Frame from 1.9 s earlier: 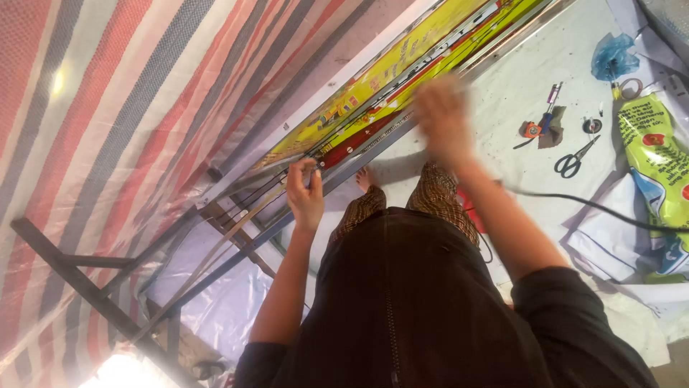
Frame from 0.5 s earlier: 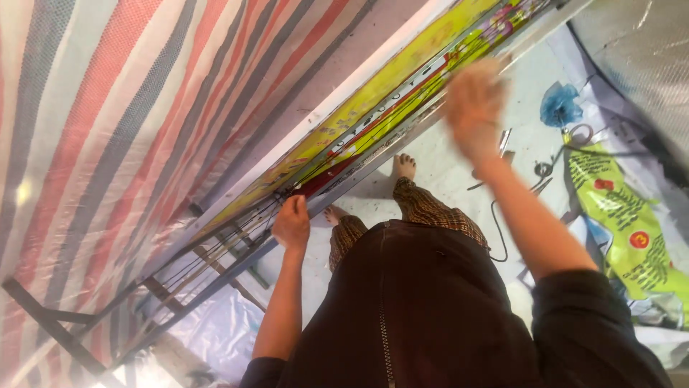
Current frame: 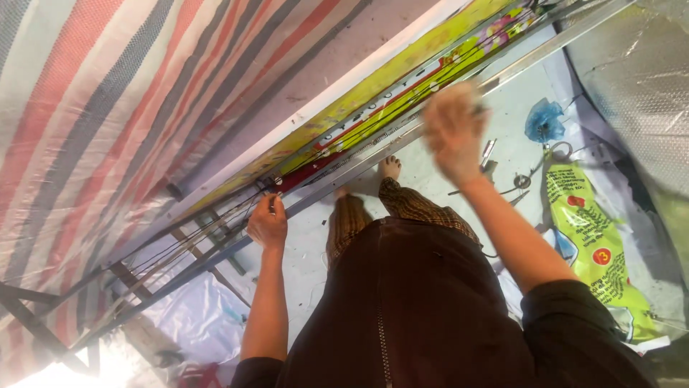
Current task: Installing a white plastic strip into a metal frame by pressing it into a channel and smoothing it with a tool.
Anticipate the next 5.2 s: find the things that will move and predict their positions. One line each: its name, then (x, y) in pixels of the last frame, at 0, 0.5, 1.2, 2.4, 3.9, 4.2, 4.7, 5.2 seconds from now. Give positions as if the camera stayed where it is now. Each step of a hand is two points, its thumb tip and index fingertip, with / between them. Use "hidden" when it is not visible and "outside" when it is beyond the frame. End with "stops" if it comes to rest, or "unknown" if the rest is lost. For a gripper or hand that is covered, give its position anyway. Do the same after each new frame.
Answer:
brown sandpaper sheet: (469, 99) (422, 129) outside outside outside outside outside outside
left hand: (278, 199)/(276, 198) (285, 193)/(285, 189) (412, 117)/(409, 119) (398, 127)/(398, 123) stops
right hand: (464, 105)/(466, 82) (412, 132)/(423, 130) (559, 45)/(553, 33) outside outside outside outside outside

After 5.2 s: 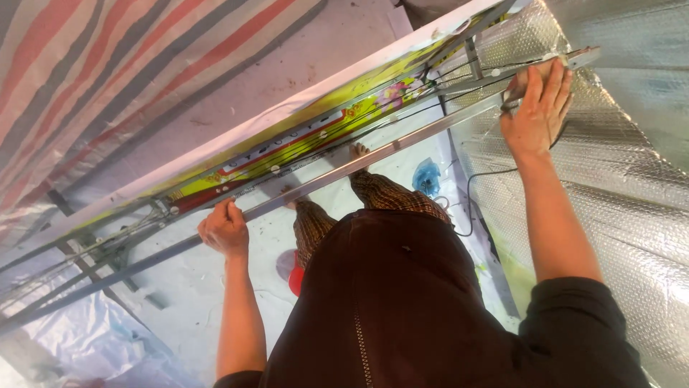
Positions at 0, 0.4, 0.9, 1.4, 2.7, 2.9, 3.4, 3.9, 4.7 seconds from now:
brown sandpaper sheet: (519, 86) (497, 99) (442, 136) (300, 205) (216, 230) (247, 223) (218, 256) (253, 251) (298, 226)
left hand: (228, 209)/(233, 202) (232, 211)/(224, 202) (191, 271)/(158, 267) (185, 272)/(148, 263) (193, 269)/(155, 263) (195, 269)/(159, 261) (196, 269)/(167, 258) (215, 248)/(206, 228) (212, 241)/(200, 222)
right hand: (505, 115)/(533, 67) (488, 115)/(507, 77) (439, 166)/(436, 125) (304, 218)/(274, 212) (219, 255)/(196, 236) (247, 243)/(232, 224) (240, 274)/(217, 254) (255, 252)/(260, 240) (301, 228)/(309, 219)

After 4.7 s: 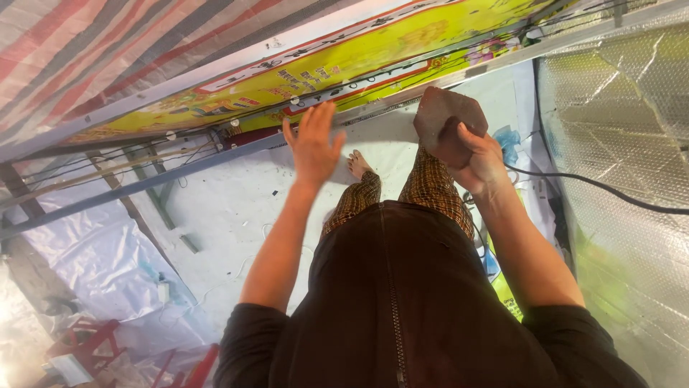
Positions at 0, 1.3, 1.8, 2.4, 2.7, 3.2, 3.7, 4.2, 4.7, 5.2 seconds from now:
brown sandpaper sheet: (448, 124) (463, 130) (463, 129) (456, 126) (459, 130) (461, 127) (481, 86) (535, 41) (567, 37) (596, 34)
left hand: (343, 131)/(336, 105) (338, 123)/(340, 116) (335, 119)/(336, 112) (333, 122)/(341, 115) (337, 123)/(341, 115) (341, 126)/(343, 111) (314, 103)/(325, 94) (317, 102)/(322, 101) (300, 113)/(309, 99) (394, 87)/(390, 71)
right hand: (458, 122)/(460, 118) (473, 127)/(474, 127) (474, 125)/(475, 125) (469, 123)/(470, 118) (471, 126)/(471, 121) (474, 122)/(474, 117) (466, 99)/(484, 82) (530, 87)/(529, 32) (587, 70)/(602, 24) (580, 66)/(596, 42)

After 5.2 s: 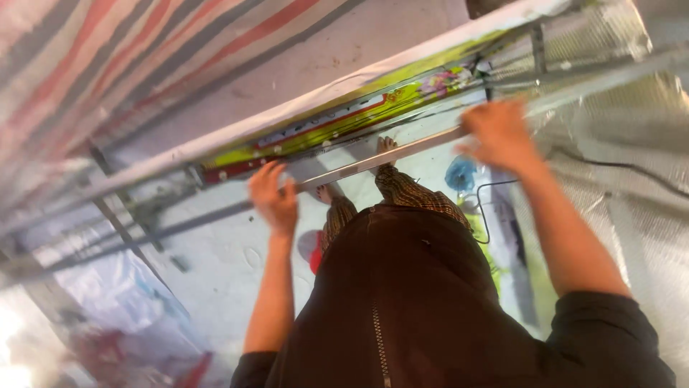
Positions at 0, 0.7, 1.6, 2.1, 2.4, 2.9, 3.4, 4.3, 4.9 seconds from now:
brown sandpaper sheet: (467, 123) (350, 172) (233, 205) (219, 207) (161, 239) (115, 252) (91, 269) (97, 248) (49, 265)
left hand: (289, 176)/(283, 165) (254, 246)/(258, 240) (188, 278)/(193, 271) (171, 295)/(173, 289) (137, 286)/(135, 281) (76, 270)/(59, 262) (90, 267)/(87, 255) (102, 259)/(93, 249) (60, 272)/(46, 259)
right hand: (457, 150)/(469, 130) (351, 175)/(346, 162) (230, 222)/(239, 210) (216, 217)/(216, 204) (149, 235)/(149, 225) (117, 262)/(107, 244) (132, 253)/(123, 246) (121, 311)/(126, 301) (142, 304)/(151, 293)

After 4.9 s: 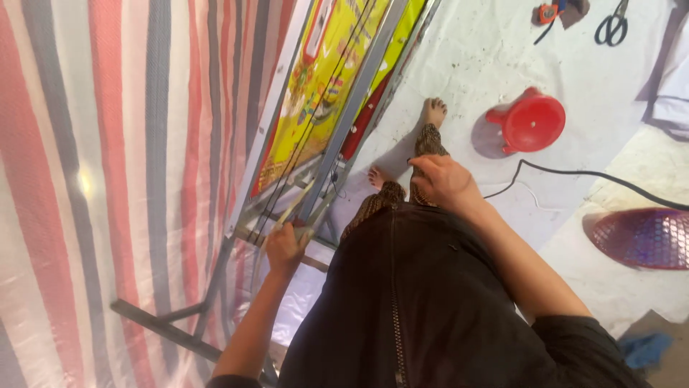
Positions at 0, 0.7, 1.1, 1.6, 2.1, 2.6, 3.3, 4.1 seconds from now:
brown sandpaper sheet: (299, 231) (386, 27) outside outside outside outside outside outside
left hand: (312, 231)/(293, 227) (394, 38)/(370, 24) outside outside outside outside outside outside
right hand: (414, 178)/(413, 163) (484, 117)/(486, 98) (529, 74)/(533, 52) (559, 48)/(564, 26) outside outside outside outside

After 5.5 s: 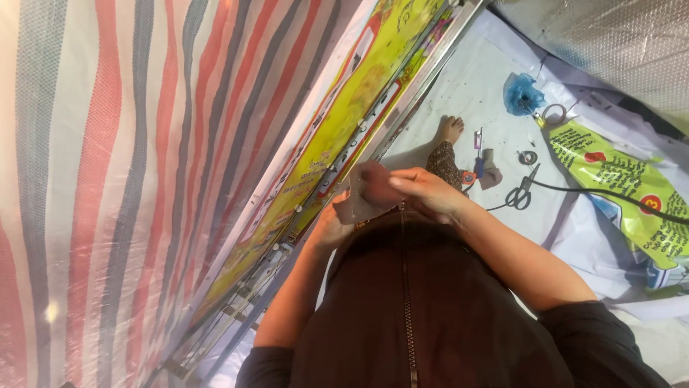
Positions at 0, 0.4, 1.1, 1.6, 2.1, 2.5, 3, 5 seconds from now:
brown sandpaper sheet: (368, 192) (380, 172) (384, 176) (382, 182) (388, 155) (456, 27) outside hidden
left hand: (328, 184)/(355, 185) (353, 200)/(362, 189) (357, 194)/(360, 197) (367, 183)/(365, 192) (361, 170)/(358, 166) (350, 159)/(348, 160) (336, 160)/(334, 164) (334, 162)/(332, 164)
right hand: (389, 179)/(376, 179) (403, 169)/(400, 168) (408, 183)/(403, 166) (394, 190)/(391, 177) (397, 155)/(395, 154) (454, 49)/(439, 34) outside outside

